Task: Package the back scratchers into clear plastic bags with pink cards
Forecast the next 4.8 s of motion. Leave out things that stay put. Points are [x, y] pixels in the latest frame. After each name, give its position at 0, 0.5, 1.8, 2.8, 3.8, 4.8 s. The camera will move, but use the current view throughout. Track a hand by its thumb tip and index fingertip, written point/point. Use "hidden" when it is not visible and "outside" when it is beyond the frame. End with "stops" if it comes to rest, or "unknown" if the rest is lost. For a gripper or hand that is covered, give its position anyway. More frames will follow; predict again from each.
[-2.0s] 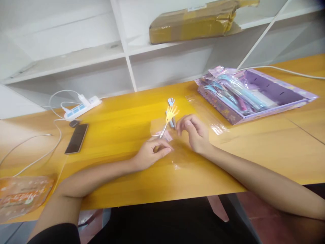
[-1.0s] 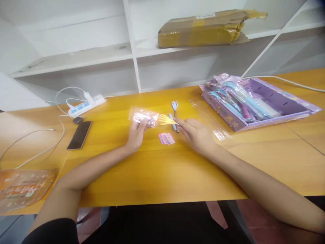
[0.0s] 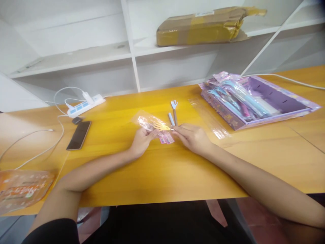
yellow back scratcher: [173, 130] [164, 124] [157, 130] [151, 123] [145, 127] [145, 124]
clear plastic bag: [148, 123] [135, 110] [124, 122] [129, 118] [136, 123] [141, 120]
left hand: [159, 130]/[159, 129] [147, 115]/[149, 118] [152, 125]/[158, 124] [143, 114]/[147, 120] [160, 130]/[162, 137] [167, 140]/[168, 143]
right hand: [174, 133]/[169, 130] [174, 134]/[173, 139] [171, 138]/[168, 136] [176, 132]/[180, 131] [170, 142]/[173, 137] [170, 145]/[167, 146]

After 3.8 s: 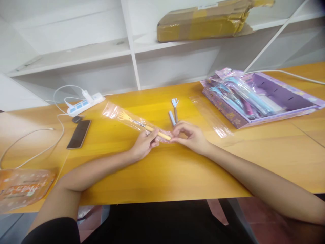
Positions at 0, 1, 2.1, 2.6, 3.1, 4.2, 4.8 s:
yellow back scratcher: [145, 126] [145, 123] [170, 143] [164, 173] [161, 174] stops
clear plastic bag: [136, 122] [141, 119] [171, 135] [160, 170] [159, 170] [156, 171] [157, 172]
pink card: [169, 137] [169, 137] [169, 137] [169, 137] [169, 136] [170, 136] [177, 127]
left hand: [160, 129]/[163, 135] [167, 139]/[168, 142] [167, 178]/[165, 175] [158, 130]/[160, 128] [160, 130]/[160, 131] [158, 128]/[161, 126] [161, 128]/[159, 132]
right hand: [171, 141]/[173, 135] [170, 144]/[167, 144] [172, 133]/[167, 129] [163, 163]/[165, 165] [173, 145]/[169, 133] [170, 143]/[168, 133] [174, 129]/[174, 117]

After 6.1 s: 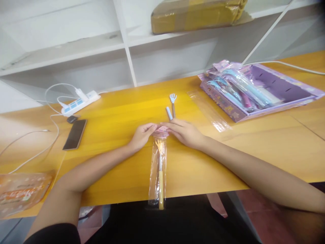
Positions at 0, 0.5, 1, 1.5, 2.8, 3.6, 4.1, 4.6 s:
yellow back scratcher: [160, 171] [161, 172] [160, 172] [161, 172] [161, 172] [160, 167] [192, 103] [249, 78]
clear plastic bag: [158, 169] [158, 169] [158, 169] [159, 170] [159, 169] [158, 164] [189, 104] [247, 77]
pink card: [162, 129] [162, 131] [162, 133] [164, 133] [162, 131] [160, 126] [162, 77] hidden
left hand: [158, 126]/[162, 128] [161, 129]/[164, 128] [162, 131]/[163, 129] [162, 132]/[165, 131] [163, 134]/[163, 136] [164, 136]/[163, 126] [151, 118]/[150, 118] [151, 120]/[151, 122]
right hand: [169, 130]/[160, 126] [166, 132]/[165, 129] [168, 131]/[166, 130] [168, 133]/[165, 132] [165, 137]/[169, 133] [170, 132]/[164, 121] [189, 108]/[187, 109] [249, 88]/[257, 85]

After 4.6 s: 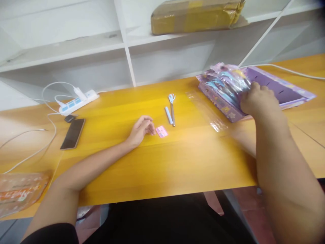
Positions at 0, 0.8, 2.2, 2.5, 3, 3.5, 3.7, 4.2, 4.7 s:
yellow back scratcher: [245, 81] [261, 92] stops
clear plastic bag: [243, 79] [259, 90] stops
blue back scratcher claw with metal rod: [172, 109] [173, 109] [178, 109] [160, 122] [162, 119] [190, 115] [195, 111] [193, 111] [190, 112]
light blue handle: [169, 115] [173, 114] [177, 108] [156, 129] [151, 125] [153, 120] [158, 126] [162, 128] [161, 127]
left hand: [150, 120]/[150, 122] [155, 126]/[155, 127] [160, 131]/[160, 132] [163, 136]/[159, 140] [150, 121]/[153, 128] [154, 124]/[159, 120] [158, 130]/[165, 122] [160, 131]/[164, 129] [159, 128]/[163, 126]
right hand: [244, 90]/[252, 87] [177, 119]/[177, 119] [180, 119]/[176, 111] [165, 136]/[155, 125] [165, 134]/[157, 128] [188, 105]/[191, 104] [197, 101]/[198, 106] [194, 103]/[193, 108] [191, 105]/[190, 111]

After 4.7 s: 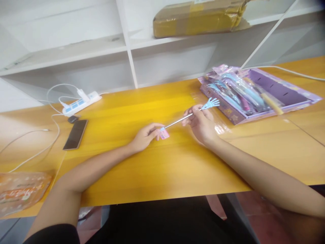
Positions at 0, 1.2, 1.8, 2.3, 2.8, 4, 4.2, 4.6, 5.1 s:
blue back scratcher claw with metal rod: [191, 115] [182, 120] [175, 124] [173, 125] [166, 110] [167, 112] [155, 106] [170, 112] [182, 120]
light blue handle: [162, 129] [161, 130] [158, 131] [159, 132] [155, 123] [158, 124] [151, 120] [158, 126] [165, 132]
clear plastic bag: [219, 127] [219, 127] [219, 127] [219, 127] [204, 110] [133, 123] [139, 117] [144, 127] [154, 131]
left hand: [160, 130]/[164, 127] [161, 130]/[163, 129] [160, 132]/[161, 131] [161, 131]/[160, 131] [156, 123]/[154, 120] [160, 132]/[157, 133] [154, 128]/[150, 129] [163, 133]/[162, 135] [167, 140]/[168, 142]
right hand: [193, 107]/[192, 113] [192, 108]/[184, 112] [188, 112]/[183, 117] [183, 115]/[176, 115] [205, 115]/[205, 116] [164, 139]/[155, 130] [167, 134]/[164, 132] [168, 136]/[168, 139] [174, 121]/[172, 126]

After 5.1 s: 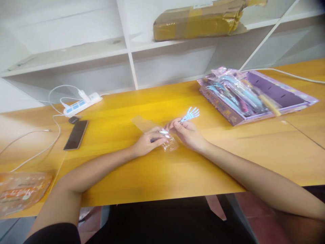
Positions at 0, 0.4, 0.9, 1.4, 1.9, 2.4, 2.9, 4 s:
blue back scratcher claw with metal rod: [181, 121] [191, 113] [176, 126] [175, 126] [174, 126] [168, 127] [168, 131] [170, 129]
light blue handle: [165, 133] [200, 148] [192, 155] [192, 155] [193, 156] hidden hidden [205, 136]
clear plastic bag: [154, 131] [150, 126] [151, 127] [155, 125] [154, 127] [138, 122] [146, 119] [148, 120]
left hand: [167, 140]/[168, 142] [162, 133]/[157, 136] [163, 135]/[159, 139] [164, 137]/[162, 137] [165, 139]/[163, 137] [155, 126]/[152, 129] [158, 127]/[155, 128] [159, 129]/[156, 129]
right hand: [174, 122]/[172, 127] [180, 117]/[177, 117] [164, 135]/[167, 133] [163, 140]/[165, 136] [163, 138]/[166, 137] [171, 132]/[163, 125] [170, 134]/[166, 135] [170, 129]/[171, 133]

